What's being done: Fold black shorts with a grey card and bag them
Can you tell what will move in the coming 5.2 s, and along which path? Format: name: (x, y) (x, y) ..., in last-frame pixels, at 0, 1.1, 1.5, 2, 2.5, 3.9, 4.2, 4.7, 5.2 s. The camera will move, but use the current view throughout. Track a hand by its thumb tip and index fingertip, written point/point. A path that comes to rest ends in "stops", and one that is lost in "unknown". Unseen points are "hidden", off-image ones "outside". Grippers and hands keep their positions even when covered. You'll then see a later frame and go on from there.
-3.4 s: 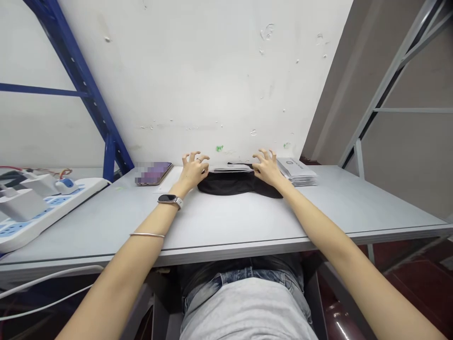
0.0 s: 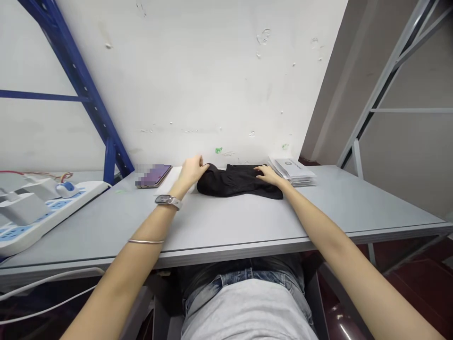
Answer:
black shorts: (237, 177) (241, 174) (239, 186) stops
grey and white packaging bag: (292, 168) (292, 168) (285, 168) (289, 157) (224, 174) stops
left hand: (209, 166)/(204, 167) (201, 184)/(200, 181) (214, 179)/(217, 179) (215, 181)/(218, 171) (215, 179)/(216, 159) (214, 179)/(213, 181) (207, 179)/(206, 181) (204, 179)/(205, 181) (204, 180)/(202, 183)
right hand: (257, 177)/(253, 170) (281, 178)/(280, 175) (283, 175)/(285, 170) (295, 156)/(297, 152) (244, 179)/(239, 178) (245, 172)/(244, 176) (251, 171)/(250, 177) (256, 178)/(256, 181) (251, 178)/(249, 182)

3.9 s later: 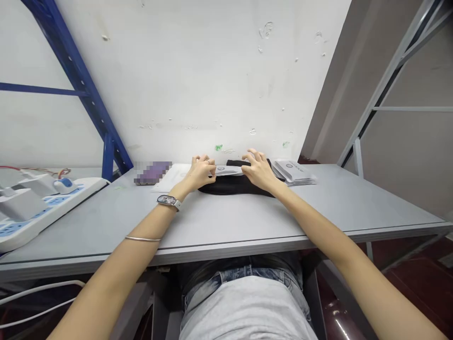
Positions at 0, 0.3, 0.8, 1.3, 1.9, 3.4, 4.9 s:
grey and white packaging bag: (228, 170) (229, 171) (230, 172) (228, 172) (228, 172) (177, 174) (177, 174)
black shorts: hidden hidden hidden hidden hidden (258, 167) (238, 153)
left hand: (214, 176)/(212, 179) (207, 176)/(205, 179) (204, 177)/(204, 178) (203, 177)/(201, 180) (217, 173)/(215, 178) (160, 178)/(167, 173) (210, 139)/(204, 139)
right hand: (245, 169)/(243, 174) (251, 169)/(250, 175) (256, 175)/(256, 179) (251, 176)/(249, 180) (239, 177)/(234, 175) (261, 160)/(255, 157) (271, 139)/(278, 134)

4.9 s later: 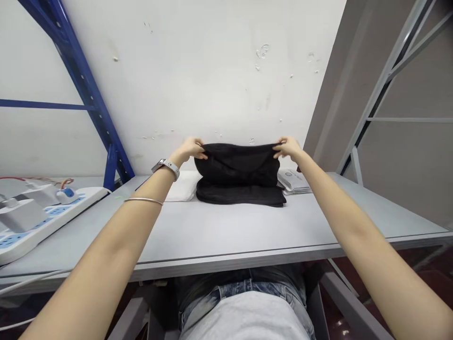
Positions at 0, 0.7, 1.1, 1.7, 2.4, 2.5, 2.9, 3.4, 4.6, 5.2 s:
black shorts: (237, 164) (240, 183) (238, 197) stops
grey and white packaging bag: (293, 179) (293, 179) (286, 177) (236, 162) (234, 178) (232, 176) (234, 181) (236, 183) (236, 180) (233, 182)
left hand: (211, 149)/(205, 149) (210, 180)/(213, 182) (222, 195)/(224, 184) (219, 180)/(216, 157) (214, 175)/(214, 181) (211, 172)/(212, 179) (227, 184)/(229, 179) (232, 184)/(233, 189) (216, 182)/(215, 187) (228, 187)/(225, 190)
right hand: (270, 149)/(277, 144) (273, 180)/(269, 179) (283, 185)/(283, 182) (254, 170)/(248, 168) (252, 181)/(251, 183) (251, 178)/(250, 178) (248, 181)/(247, 186) (242, 185)/(240, 189) (260, 184)/(258, 186) (238, 185)/(237, 189)

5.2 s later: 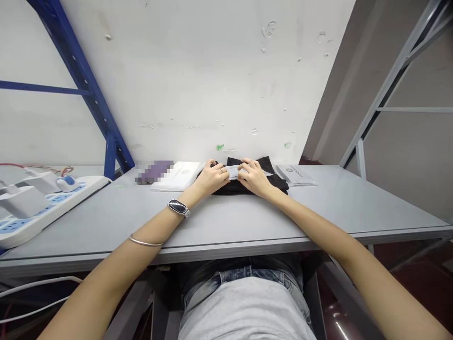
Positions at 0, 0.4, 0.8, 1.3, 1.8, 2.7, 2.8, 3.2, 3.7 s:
grey and white packaging bag: (234, 172) (234, 172) (234, 173) (234, 172) (233, 170) (235, 173) (234, 172) (199, 156) (178, 173)
left hand: (229, 177)/(225, 180) (230, 178)/(226, 181) (230, 178)/(226, 183) (231, 180)/(228, 184) (220, 173)/(216, 177) (228, 181)/(231, 169) (217, 173)/(228, 164) (175, 157)/(187, 149) (173, 181)/(176, 163)
right hand: (239, 175)/(238, 180) (238, 177)/(238, 183) (237, 178)/(236, 184) (237, 178)/(236, 184) (245, 175)/(243, 179) (250, 171)/(246, 174) (250, 168)/(244, 170) (264, 159)/(254, 157) (261, 164)/(252, 159)

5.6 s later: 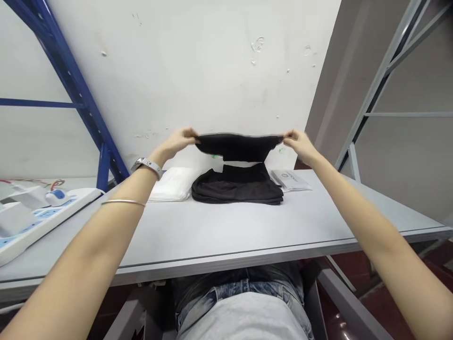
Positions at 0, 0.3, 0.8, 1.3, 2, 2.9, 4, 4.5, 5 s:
black shorts: (239, 146) (238, 183) (238, 194) stops
grey and white packaging bag: (291, 179) (291, 179) (291, 179) (285, 178) (225, 175) (220, 179) (235, 178) stops
left hand: (202, 142)/(201, 139) (197, 186)/(200, 186) (227, 193)/(229, 183) (226, 191)/(229, 182) (218, 179)/(221, 158) (239, 189)/(239, 188) (211, 183)/(213, 185) stops
right hand: (282, 139)/(282, 138) (283, 187)/(277, 185) (249, 187)/(244, 181) (280, 185)/(282, 185) (243, 177)/(240, 176) (241, 186)/(239, 190) (263, 181)/(264, 186) stops

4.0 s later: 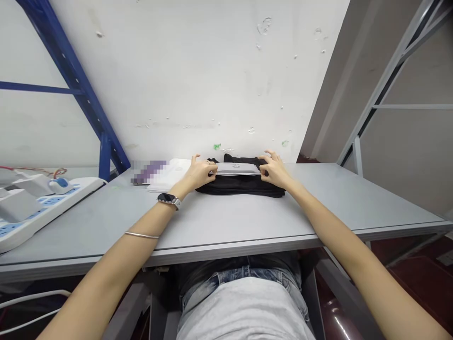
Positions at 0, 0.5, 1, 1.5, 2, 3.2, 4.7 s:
grey and white packaging bag: (237, 169) (237, 169) (237, 170) (233, 169) (234, 171) (174, 176) (174, 176)
black shorts: hidden hidden hidden hidden hidden (246, 166) (236, 171)
left hand: (213, 174)/(215, 176) (211, 176)/(216, 177) (211, 177)/(215, 177) (223, 169)/(222, 174) (231, 178)/(233, 171) (168, 175)/(172, 157) unknown
right hand: (264, 173)/(266, 178) (264, 176)/(265, 180) (263, 177)/(265, 180) (244, 177)/(239, 172) (244, 170)/(241, 171) (256, 163)/(240, 158) (272, 165)/(273, 161)

